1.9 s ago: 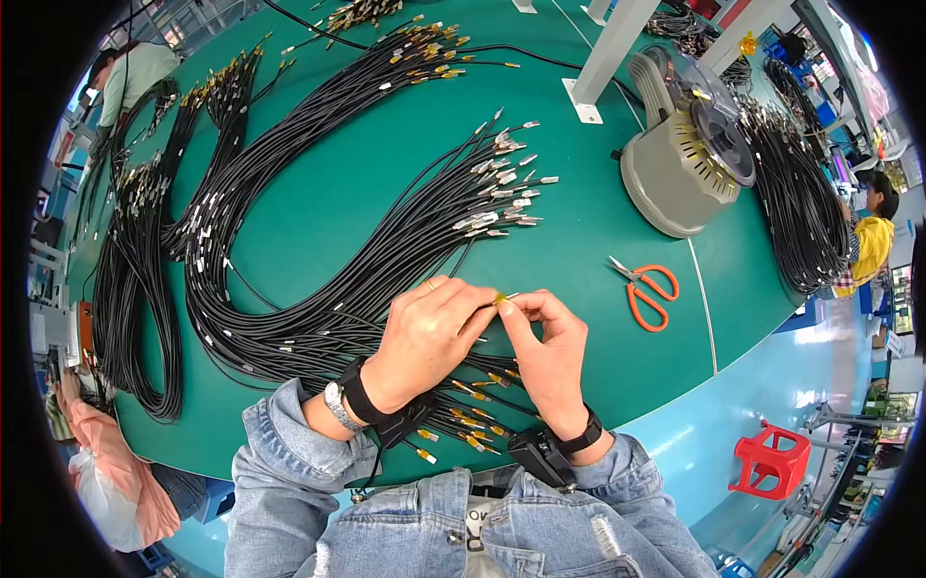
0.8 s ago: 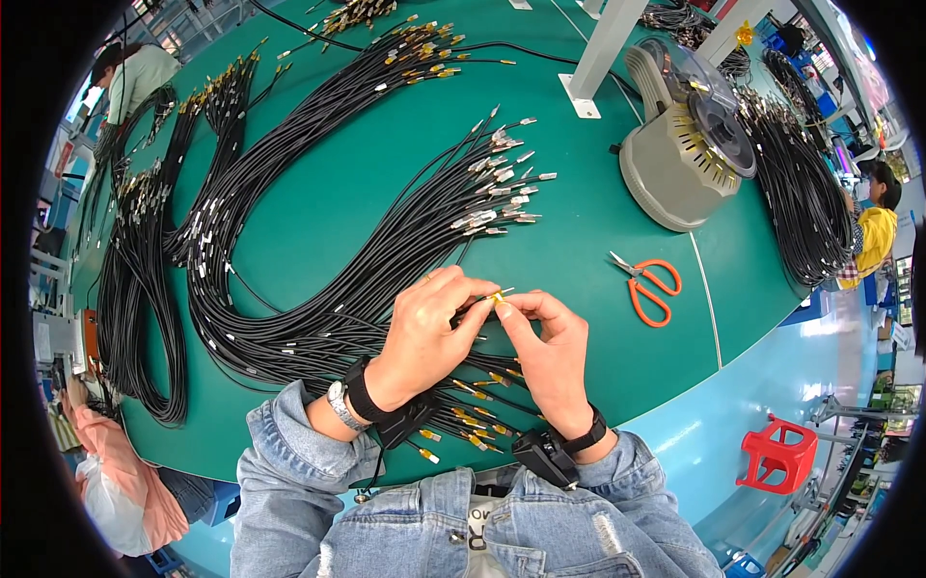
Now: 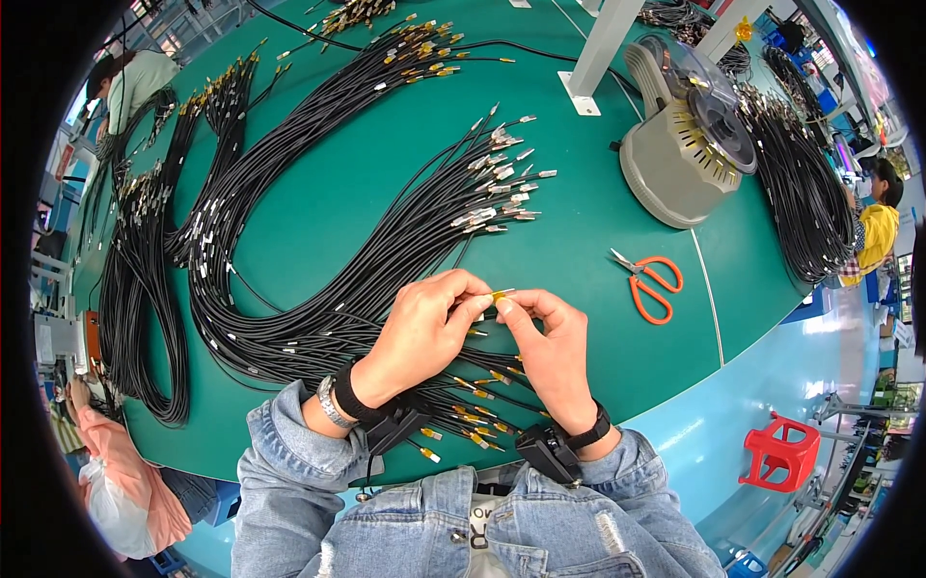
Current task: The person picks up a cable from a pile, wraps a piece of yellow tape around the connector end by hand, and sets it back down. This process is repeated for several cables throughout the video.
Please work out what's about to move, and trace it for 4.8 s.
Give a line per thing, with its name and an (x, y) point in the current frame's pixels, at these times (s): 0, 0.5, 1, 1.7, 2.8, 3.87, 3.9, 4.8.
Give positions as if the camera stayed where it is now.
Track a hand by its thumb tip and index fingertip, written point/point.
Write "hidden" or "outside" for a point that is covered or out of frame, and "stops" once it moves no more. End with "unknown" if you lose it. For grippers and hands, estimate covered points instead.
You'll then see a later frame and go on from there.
black cable with metal connector: (488, 298) (488, 298) (490, 297) (491, 296) (490, 308) (517, 327) stops
piece of yellow tape: (499, 295) (497, 295) (497, 294) (500, 293) (494, 307) (536, 325) stops
left hand: (484, 304)/(481, 298) (482, 299)/(481, 298) (483, 302)/(482, 307) (485, 298)/(480, 300) (484, 301)/(485, 328) (491, 313)/(491, 300) (491, 309)/(490, 295) (540, 288)/(541, 282)
right hand: (501, 306)/(499, 303) (503, 304)/(500, 301) (503, 302)/(502, 295) (503, 304)/(500, 306) (501, 306)/(502, 299) (713, 213)/(702, 206) (739, 203)/(728, 197) (698, 250)/(692, 268)

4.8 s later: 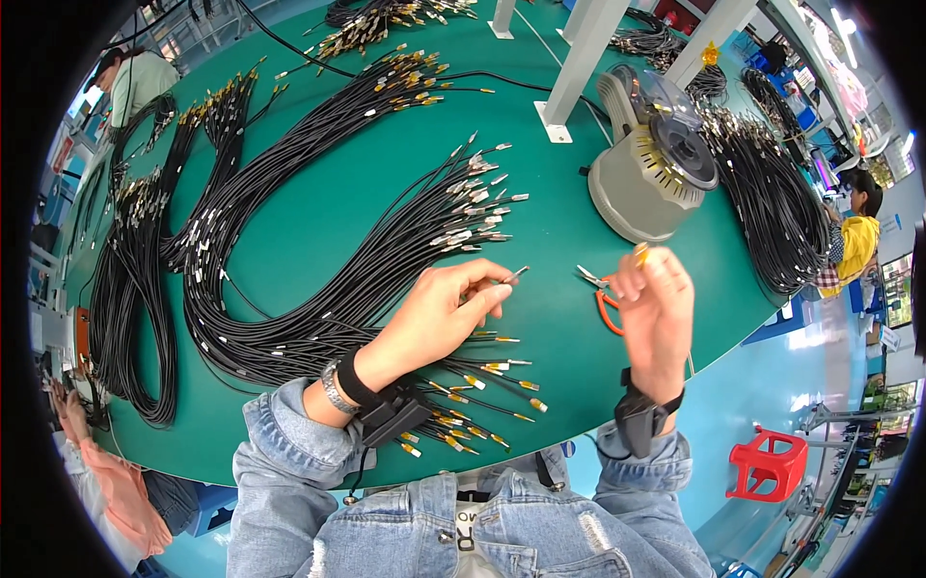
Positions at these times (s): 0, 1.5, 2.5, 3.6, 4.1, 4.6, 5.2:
black cable with metal connector: (509, 277) (501, 325) (502, 323) stops
piece of yellow tape: (641, 256) hidden (516, 317) stops
left hand: (507, 299)/(508, 295) (501, 331)/(500, 305) (504, 329)/(514, 310) unknown

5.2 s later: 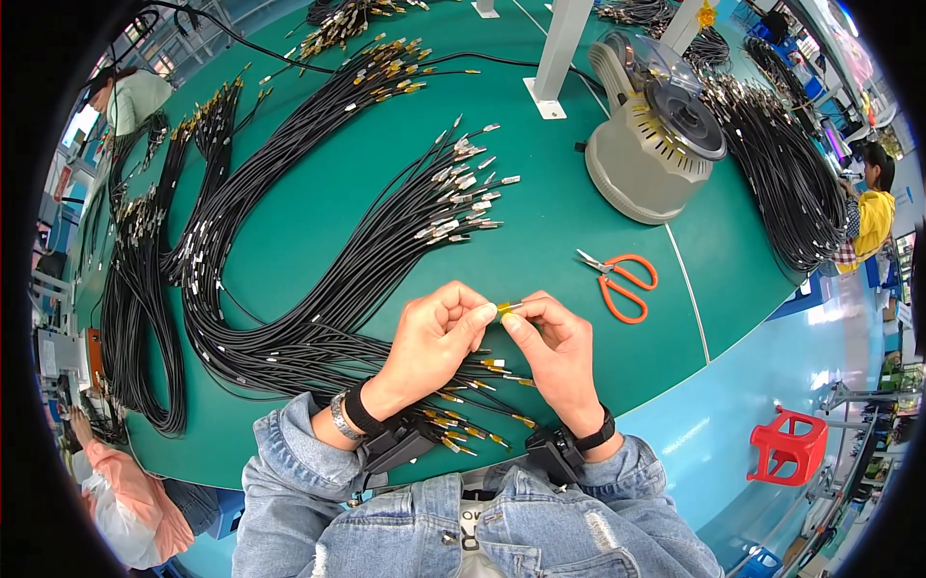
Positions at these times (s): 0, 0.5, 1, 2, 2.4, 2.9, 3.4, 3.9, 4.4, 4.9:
black cable with metal connector: (496, 309) (493, 303) (496, 305) (495, 315) (492, 316) (509, 318) (501, 326) (511, 319) (493, 332) (493, 332)
piece of yellow tape: (503, 308) (500, 305) (503, 306) (502, 311) (500, 311) (504, 316) (508, 322) stops
left hand: (489, 308)/(485, 315) (487, 303)/(486, 315) (489, 304)/(486, 317) (490, 308)/(492, 333) (490, 306)/(493, 335) (507, 324)/(492, 337) (504, 311)/(508, 334) (506, 323)/(507, 336) (423, 258)/(420, 236) (411, 254)/(403, 240)
right hand: (506, 323)/(507, 320) (507, 319)/(505, 317) (510, 319)/(511, 318) (510, 320)/(508, 318) (522, 311)/(517, 310) (518, 315)/(514, 317) (520, 315)/(514, 317) (525, 312)/(519, 310) (689, 156)/(676, 161) (707, 157)/(695, 164)

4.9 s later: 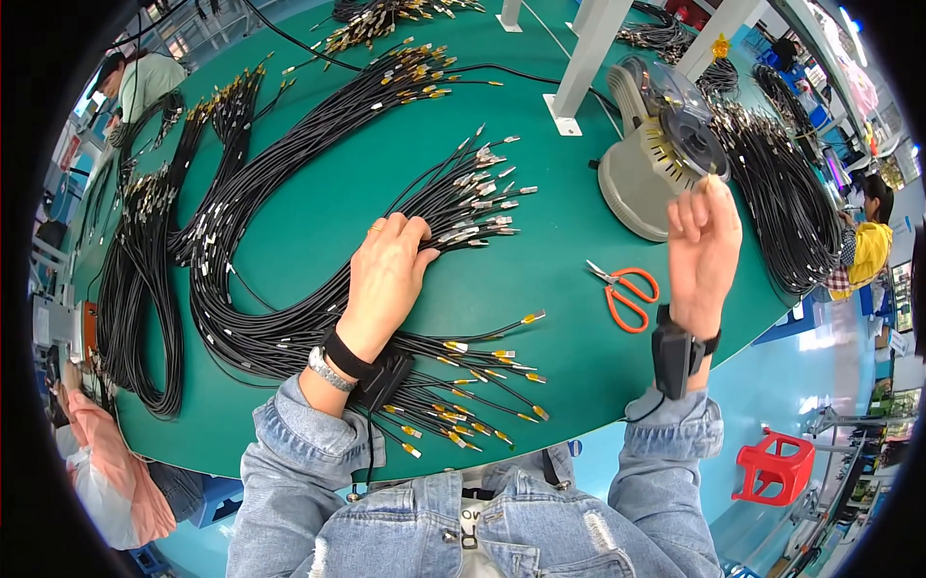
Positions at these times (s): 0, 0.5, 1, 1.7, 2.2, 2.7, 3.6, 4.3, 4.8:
black cable with metal connector: hidden hidden (514, 266) (514, 311) (523, 312) (540, 311) (522, 313) stops
piece of yellow tape: (709, 179) (586, 285) (550, 306) (533, 310) stops
left hand: (427, 254)/(422, 239) (415, 251)/(405, 242) (498, 274)/(489, 264) (511, 315)/(509, 299) (503, 317)/(522, 298) (504, 321)/(527, 308) (511, 318)/(527, 302) (510, 314)/(504, 316) (513, 314)/(504, 319)
right hand: (711, 182)/(700, 187) (593, 293)/(588, 307) (551, 317)/(549, 327) (535, 322)/(532, 322) (533, 326)/(531, 326) stops

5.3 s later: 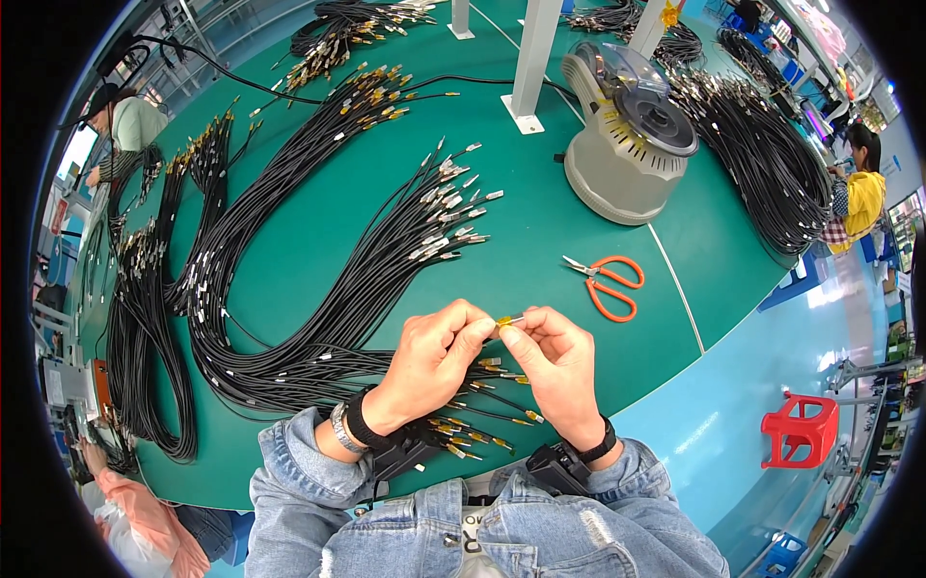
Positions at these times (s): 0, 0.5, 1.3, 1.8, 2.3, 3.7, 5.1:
black cable with metal connector: (495, 325) (495, 327) (488, 326) (480, 303) (493, 337) hidden hidden
piece of yellow tape: (503, 321) (501, 322) (497, 323) (489, 295) (516, 325) hidden hidden
left hand: (487, 322)/(482, 336) (487, 325)/(485, 340) (482, 315)/(482, 358) (488, 320)/(482, 310) (455, 348)/(455, 337) (494, 317)/(491, 299) (489, 325)/(486, 312)
right hand: (506, 333)/(502, 330) (502, 330)/(501, 325) (495, 328)/(493, 311) (622, 218)/(614, 209) (658, 141)/(647, 147) (523, 335)/(524, 334) (510, 330)/(511, 330)

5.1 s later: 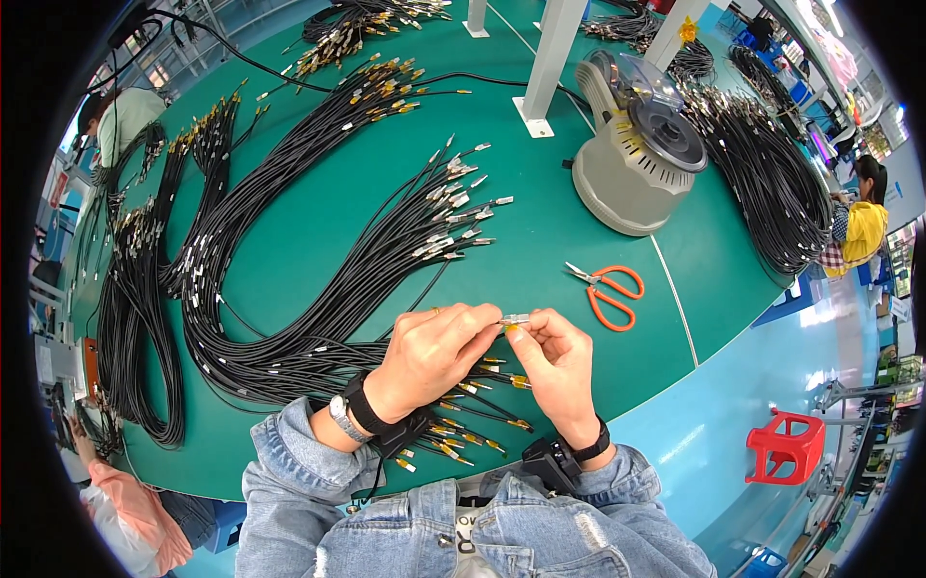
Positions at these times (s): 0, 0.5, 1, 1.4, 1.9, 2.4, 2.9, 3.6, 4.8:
black cable with metal connector: (502, 321) (504, 321) (517, 319) (506, 322) (492, 322) (493, 323) (495, 324) (492, 320) (489, 340)
left hand: (488, 327)/(488, 314) (488, 330)/(491, 321) (487, 333)/(508, 314) (489, 333)/(500, 314) (494, 332)/(492, 319) (491, 329)/(484, 322) (490, 326)/(487, 332) (488, 319)/(483, 334) (472, 324)/(470, 316)
right hand: (510, 334)/(510, 333) (510, 330)/(508, 330) (511, 333)/(511, 336) (510, 338)/(511, 338) (510, 331)/(510, 329) (508, 332)/(508, 330) (509, 332)/(509, 331) (494, 328)/(497, 306) (646, 217)/(633, 207)

